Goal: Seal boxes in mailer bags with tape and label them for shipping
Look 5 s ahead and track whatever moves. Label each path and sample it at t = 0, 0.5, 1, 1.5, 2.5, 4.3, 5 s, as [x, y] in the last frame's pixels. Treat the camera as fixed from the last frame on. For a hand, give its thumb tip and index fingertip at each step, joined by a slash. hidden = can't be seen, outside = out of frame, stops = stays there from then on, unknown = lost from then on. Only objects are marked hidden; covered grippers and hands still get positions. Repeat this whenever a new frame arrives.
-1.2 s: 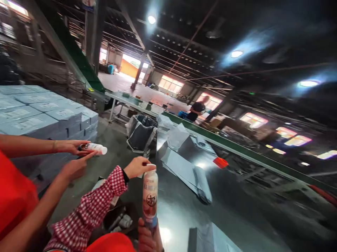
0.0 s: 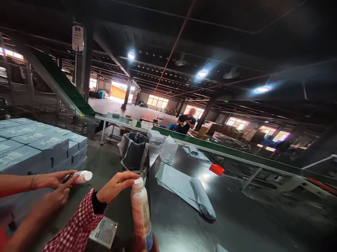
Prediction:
white plastic drink bottle with blue-bottomed label: [142, 216] [155, 210] [170, 188] [163, 187] [151, 192] [122, 231] [125, 236]
left hand: [136, 181]/[141, 179] [135, 185]/[141, 180] [139, 183]/[143, 178] [136, 175]/[139, 169] [146, 164]/[146, 160] [120, 183]/[123, 179] [124, 187]/[124, 180]

